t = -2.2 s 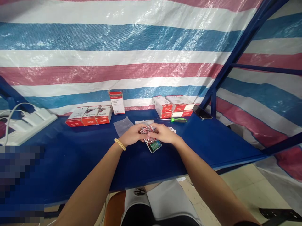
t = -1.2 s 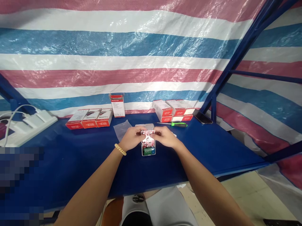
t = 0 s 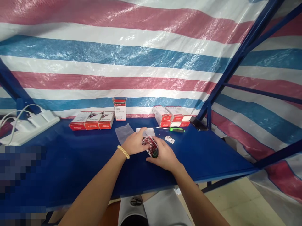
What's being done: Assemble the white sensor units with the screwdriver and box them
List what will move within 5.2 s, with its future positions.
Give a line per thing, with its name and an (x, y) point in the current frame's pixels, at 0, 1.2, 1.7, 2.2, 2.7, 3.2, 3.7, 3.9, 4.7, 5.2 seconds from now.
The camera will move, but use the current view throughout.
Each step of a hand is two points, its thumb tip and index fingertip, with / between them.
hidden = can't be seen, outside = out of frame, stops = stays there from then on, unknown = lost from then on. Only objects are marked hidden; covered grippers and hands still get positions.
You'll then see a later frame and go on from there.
left hand: (149, 145)/(149, 132) (104, 149)/(97, 141) stops
right hand: (149, 158)/(151, 138) (192, 146)/(195, 142) (192, 146)/(195, 142) (192, 146)/(195, 141) (192, 147)/(194, 144) (192, 147)/(194, 143) (192, 147)/(194, 143) (194, 147)/(194, 143) (155, 156)/(158, 140) (155, 153)/(157, 140)

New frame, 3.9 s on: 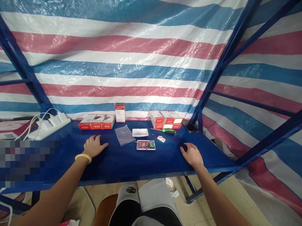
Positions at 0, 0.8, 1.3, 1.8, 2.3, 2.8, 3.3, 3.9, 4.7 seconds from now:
left hand: (107, 141)/(101, 135) (134, 141)/(138, 141) (136, 138)/(137, 140) (135, 135)/(136, 138) (124, 125)/(126, 124) (143, 134)/(145, 131) (143, 153)/(145, 139) (144, 148)/(146, 135) (142, 149)/(145, 138)
right hand: (182, 145)/(184, 143) (147, 151)/(151, 139) (148, 149)/(150, 139) (147, 152)/(150, 141) (147, 152)/(150, 142) (146, 152)/(151, 143) (148, 152)/(149, 142) (149, 151)/(150, 140) (166, 133)/(165, 129)

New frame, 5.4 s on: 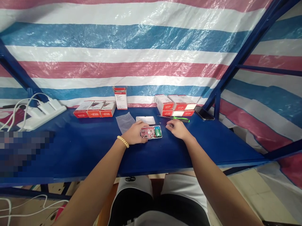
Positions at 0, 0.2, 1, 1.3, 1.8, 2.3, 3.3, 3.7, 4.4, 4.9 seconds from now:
left hand: (148, 141)/(151, 128) (148, 141)/(152, 128) (147, 135)/(151, 128) (146, 131)/(150, 128) (144, 130)/(148, 128) (145, 129)/(148, 128) (146, 127)/(149, 126) (146, 126)/(148, 125) (146, 129)/(149, 127) (147, 131)/(149, 128)
right hand: (167, 125)/(165, 124) (167, 124)/(165, 123) (162, 125)/(159, 121) (162, 125)/(159, 124) (163, 124)/(159, 120) (161, 124)/(159, 125) (162, 125)/(159, 125) (156, 131)/(155, 125) (156, 131)/(155, 126) (157, 132)/(155, 128)

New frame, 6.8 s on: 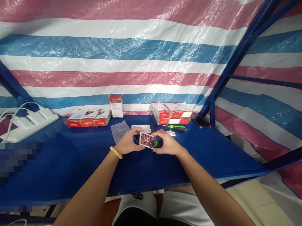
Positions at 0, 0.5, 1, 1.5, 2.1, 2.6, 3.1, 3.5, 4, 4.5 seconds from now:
red circuit board with green battery: (149, 141) (149, 144) (150, 145) (148, 148) stops
white sensor housing shell: (149, 143) (149, 146) (150, 147) (149, 150) stops
green and black screwdriver: (174, 127) (174, 127) (174, 127) (174, 127) (174, 127) (174, 127) (174, 127) (175, 112) (181, 128) (175, 130)
left hand: (144, 147)/(145, 133) (144, 154)/(145, 142) (144, 152)/(144, 143) (143, 158)/(145, 144) (146, 135)/(145, 136) (142, 134)/(145, 136) (137, 129)/(138, 125) (132, 126)/(135, 126) (134, 138)/(136, 141) (139, 137)/(143, 137)
right hand: (154, 150)/(151, 139) (156, 152)/(151, 142) (176, 127)/(174, 124) (160, 134)/(158, 136) (143, 135)/(144, 138) (151, 133)/(149, 134) (179, 130)/(179, 127) (182, 114)/(180, 117) (185, 126)/(186, 128) (176, 132)/(179, 126)

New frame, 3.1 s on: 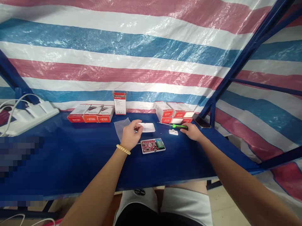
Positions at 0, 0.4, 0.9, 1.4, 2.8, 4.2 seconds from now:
red circuit board with green battery: (153, 146) (153, 146) (153, 146) (153, 146) (156, 146) (152, 139)
green and black screwdriver: (176, 126) (181, 112) (184, 127) (178, 129) stops
left hand: (142, 127)/(143, 123) (138, 123)/(140, 124) (138, 136)/(139, 138) (144, 134)/(147, 135) (156, 160)/(157, 143) (157, 147)/(151, 139)
right hand: (181, 129)/(181, 126) (188, 113)/(185, 117) (188, 125)/(189, 127) (178, 131)/(181, 125) (163, 153)/(157, 144) (153, 142)/(156, 141)

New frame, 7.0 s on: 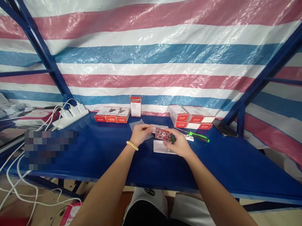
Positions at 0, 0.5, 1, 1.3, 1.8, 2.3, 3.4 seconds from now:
red circuit board with green battery: (164, 135) (166, 137) (167, 133) (167, 135) (167, 145) (165, 143) (164, 143)
left hand: (154, 126)/(154, 128) (154, 130)/(154, 131) (147, 123)/(149, 119) (155, 132)/(159, 124) (158, 155)/(158, 143) (160, 150)/(160, 139) (163, 149)/(162, 141)
right hand: (164, 140)/(163, 130) (165, 142)/(163, 134) (168, 139)/(165, 127) (167, 140)/(164, 127) (168, 152)/(160, 140) (163, 150)/(158, 135) (170, 148)/(166, 138)

